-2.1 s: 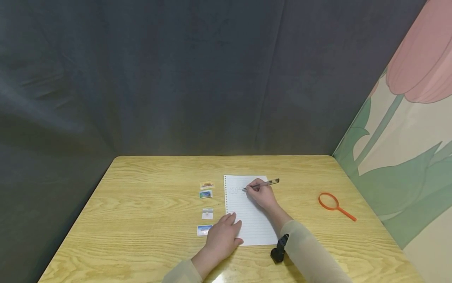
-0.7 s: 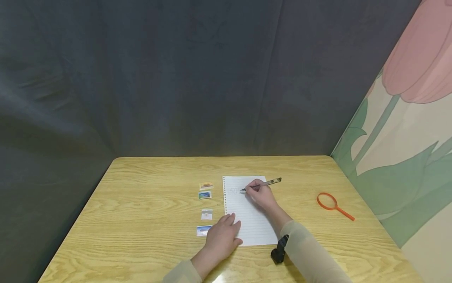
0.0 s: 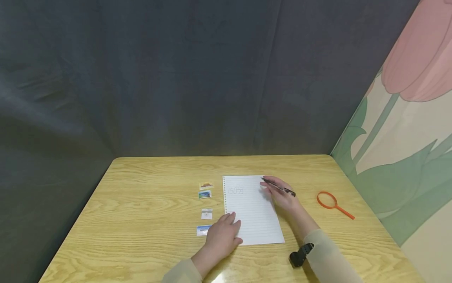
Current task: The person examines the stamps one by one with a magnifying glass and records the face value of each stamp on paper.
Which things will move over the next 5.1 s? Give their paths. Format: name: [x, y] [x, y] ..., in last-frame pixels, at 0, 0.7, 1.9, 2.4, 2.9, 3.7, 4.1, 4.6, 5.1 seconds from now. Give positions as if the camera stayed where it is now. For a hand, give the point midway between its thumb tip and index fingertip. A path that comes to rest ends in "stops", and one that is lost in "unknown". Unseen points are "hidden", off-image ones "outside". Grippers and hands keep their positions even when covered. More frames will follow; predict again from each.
black pen: [278, 186] [284, 201] [304, 209] stops
left hand: [247, 233] [241, 226] [207, 206] [209, 209] [211, 212] stops
right hand: [270, 182] [284, 186] [302, 199] [303, 199] [302, 199] [323, 193] [342, 200] [346, 207] [346, 208]

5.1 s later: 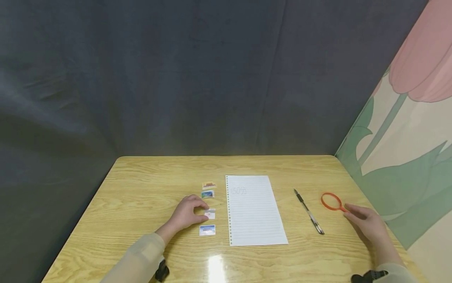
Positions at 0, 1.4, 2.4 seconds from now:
orange magnifying glass: [340, 208] [309, 193] [236, 205]
right hand: [350, 210] [320, 196] [247, 205]

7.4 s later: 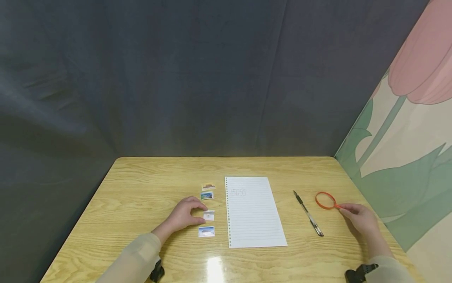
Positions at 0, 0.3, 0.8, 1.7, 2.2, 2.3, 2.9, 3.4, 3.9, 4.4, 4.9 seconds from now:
black pen: [308, 213] [308, 213] [308, 213] [308, 213] [308, 213] [308, 213] [310, 208] [308, 210] [301, 210] [307, 198] [301, 190]
right hand: [345, 208] [345, 208] [344, 204] [308, 202] [306, 202] [306, 202] [306, 204] [306, 200] [300, 195] [296, 191] [290, 187]

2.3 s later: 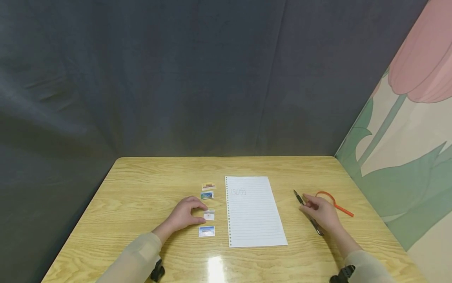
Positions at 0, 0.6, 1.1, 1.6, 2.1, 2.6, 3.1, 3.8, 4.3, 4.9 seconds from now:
black pen: [309, 212] [310, 207] [308, 210] [301, 209] [307, 198] [302, 190] [293, 187] [285, 184] [280, 182] [277, 184]
right hand: [306, 202] [306, 203] [306, 200] [300, 195] [296, 191] [290, 187] [281, 186] [275, 185] [272, 185] [268, 187]

